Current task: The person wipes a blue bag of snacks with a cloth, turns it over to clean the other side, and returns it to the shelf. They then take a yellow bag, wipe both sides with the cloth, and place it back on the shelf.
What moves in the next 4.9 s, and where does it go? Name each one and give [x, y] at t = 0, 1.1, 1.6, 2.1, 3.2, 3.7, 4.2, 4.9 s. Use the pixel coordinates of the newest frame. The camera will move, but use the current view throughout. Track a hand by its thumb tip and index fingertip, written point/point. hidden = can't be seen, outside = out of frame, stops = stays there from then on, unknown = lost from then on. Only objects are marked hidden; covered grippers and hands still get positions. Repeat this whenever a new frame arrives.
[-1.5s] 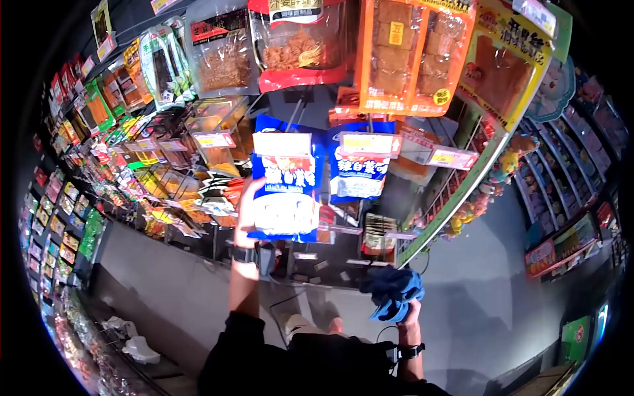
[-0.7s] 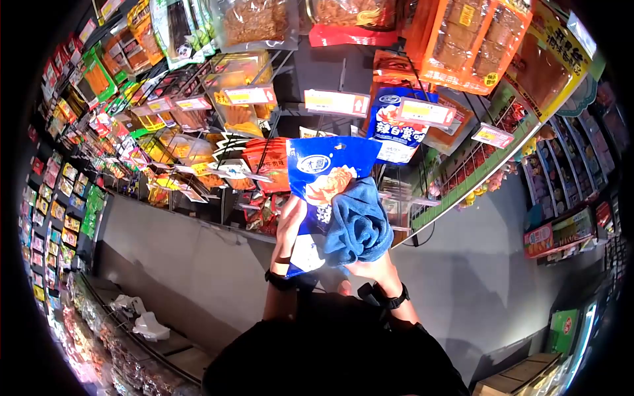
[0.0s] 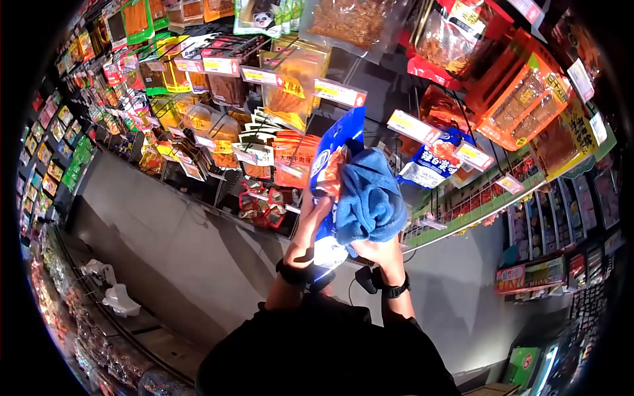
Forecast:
blue and white snack bag: [329, 188] [267, 195] [279, 212] [273, 201] [290, 215] [295, 236] [277, 233] [287, 238]
blue cloth: [369, 198] [312, 218] [325, 185] [313, 214] [400, 194] [347, 220] [331, 223] [339, 227]
left hand: [323, 195]/[321, 174] [242, 195]/[265, 179] [255, 204]/[272, 185] [250, 208]/[263, 194] [264, 226]/[268, 206] [286, 224]/[305, 210] [265, 228]/[279, 206] [272, 238]/[280, 220]
right hand: [344, 245]/[357, 205] [299, 246]/[302, 210] [315, 205]/[317, 177] [309, 238]/[311, 196] [405, 206]/[404, 178] [329, 249]/[346, 205] [324, 249]/[331, 206] [331, 250]/[341, 201]

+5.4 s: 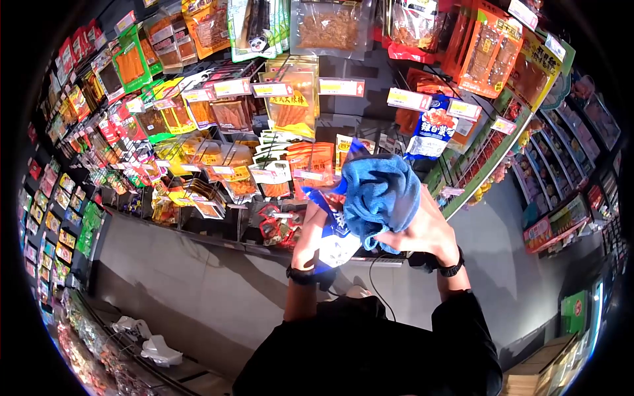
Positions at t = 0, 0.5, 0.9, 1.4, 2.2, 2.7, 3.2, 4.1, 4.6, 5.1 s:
blue and white snack bag: [335, 218] [346, 206] [346, 227] [346, 232] [347, 222] [350, 220] [341, 202] stops
blue cloth: [381, 196] [372, 201] [371, 184] [373, 191] [375, 195] [371, 202] [372, 196] [359, 199] [361, 228] [348, 231]
left hand: [330, 207]/[337, 190] [339, 201]/[350, 195] [346, 200]/[356, 194] [350, 210]/[355, 206] [345, 210]/[347, 198] [352, 208]/[351, 190] [341, 205]/[342, 195] [337, 200]/[349, 189] [327, 195]/[347, 187] [339, 223]/[352, 209]
right hand: [384, 236]/[384, 199] [373, 238]/[373, 201] [376, 223]/[370, 181] [377, 226]/[378, 179] [379, 227]/[379, 194] [375, 235]/[373, 188] [373, 219]/[370, 184] [358, 225]/[355, 196] [359, 252]/[358, 225] [350, 261]/[348, 229]

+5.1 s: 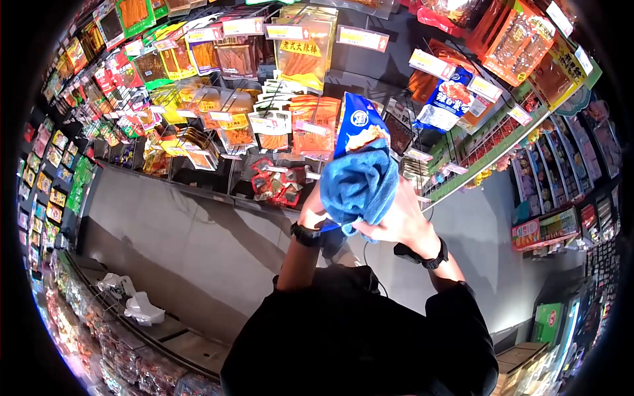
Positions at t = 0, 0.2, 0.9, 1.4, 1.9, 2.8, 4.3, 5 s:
blue and white snack bag: [357, 150] [356, 149] [338, 149] [338, 147] [310, 147] [346, 118] [352, 125] [357, 148]
blue cloth: [359, 186] [360, 186] [361, 188] [348, 185] [367, 187] [416, 182] [374, 162] [405, 123]
left hand: [349, 177]/[363, 164] [351, 163]/[362, 156] [315, 147]/[337, 137] [317, 150]/[342, 144] [300, 157]/[320, 142] [354, 132]/[329, 114] [346, 138]/[357, 126] [342, 142]/[363, 140]
right hand: [356, 220]/[360, 184] [357, 215]/[362, 181] [356, 218]/[361, 183] [348, 218]/[349, 180] [370, 225]/[369, 175] [413, 195]/[412, 175] [370, 194]/[375, 149] [404, 127]/[398, 101]

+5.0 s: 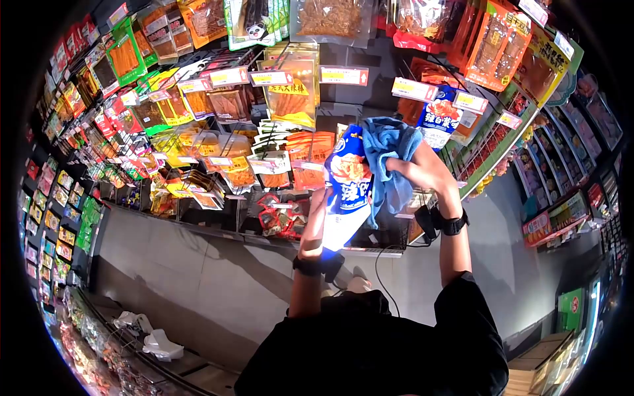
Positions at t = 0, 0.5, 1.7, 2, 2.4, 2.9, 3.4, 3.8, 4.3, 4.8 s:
blue cloth: [390, 160] [405, 183] [414, 192] [445, 178] [418, 188] [407, 197] [387, 212] [377, 194] [382, 176] [370, 191]
right hand: [389, 165]/[382, 138] [404, 206]/[410, 164] [416, 212]/[424, 170] [440, 199]/[454, 157] [414, 218]/[418, 175] [403, 215]/[409, 175] [383, 237]/[395, 184] [379, 219]/[385, 165] [380, 196]/[390, 151] [375, 211]/[376, 156]

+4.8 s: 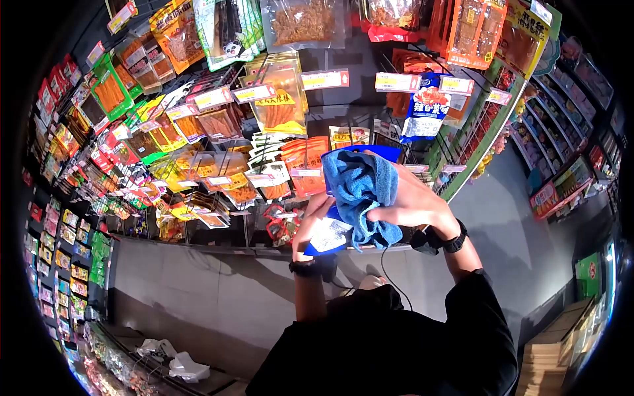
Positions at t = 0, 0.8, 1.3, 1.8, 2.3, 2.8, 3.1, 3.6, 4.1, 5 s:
blue and white snack bag: [340, 205] [341, 211] [349, 190] [353, 210] [327, 189] [329, 183] [353, 184] [343, 177] [366, 197] [380, 202]
blue cloth: [363, 193] [368, 194] [374, 208] [365, 178] [357, 215] [364, 202] [376, 206] [374, 199] [384, 156] [412, 150]
left hand: [329, 200]/[335, 191] [339, 202]/[346, 194] [337, 202]/[339, 180] [347, 199]/[349, 185] [301, 189]/[343, 180] [315, 189]/[320, 173] [335, 193]/[347, 177] [329, 191]/[334, 172] [354, 189]/[358, 174] [373, 191]/[373, 174]
right hand: [370, 213]/[363, 157] [374, 209]/[366, 171] [380, 222]/[368, 177] [372, 193]/[361, 162] [362, 236]/[356, 192] [349, 233]/[364, 180] [362, 227]/[379, 181] [363, 229]/[382, 178] [363, 178]/[385, 142] [388, 169]/[400, 147]

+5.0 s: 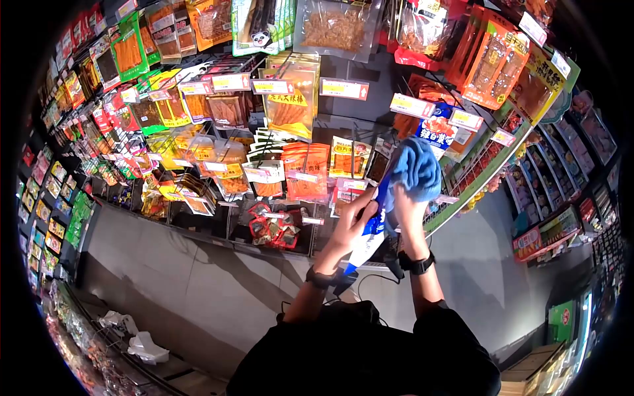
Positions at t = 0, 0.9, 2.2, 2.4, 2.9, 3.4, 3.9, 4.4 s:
blue and white snack bag: [376, 216] [361, 221] [314, 190] [313, 189] [306, 189] [300, 189] [306, 192] [327, 191]
blue cloth: [415, 172] [407, 180] [360, 216] [362, 218] [362, 216] [351, 225] [345, 234] [377, 215]
left hand: [372, 204]/[375, 188] [348, 204]/[356, 198] [295, 189]/[302, 176] [293, 191]/[294, 180] [284, 190]/[308, 176] [278, 195]/[299, 179] [289, 201]/[310, 185] [307, 197]/[319, 183]
right hand: [389, 186]/[405, 168] [393, 188]/[407, 160] [345, 235]/[365, 200] [345, 235]/[368, 204] [344, 233]/[370, 200] [337, 239]/[353, 211] [353, 233]/[352, 218] [365, 232]/[388, 193]

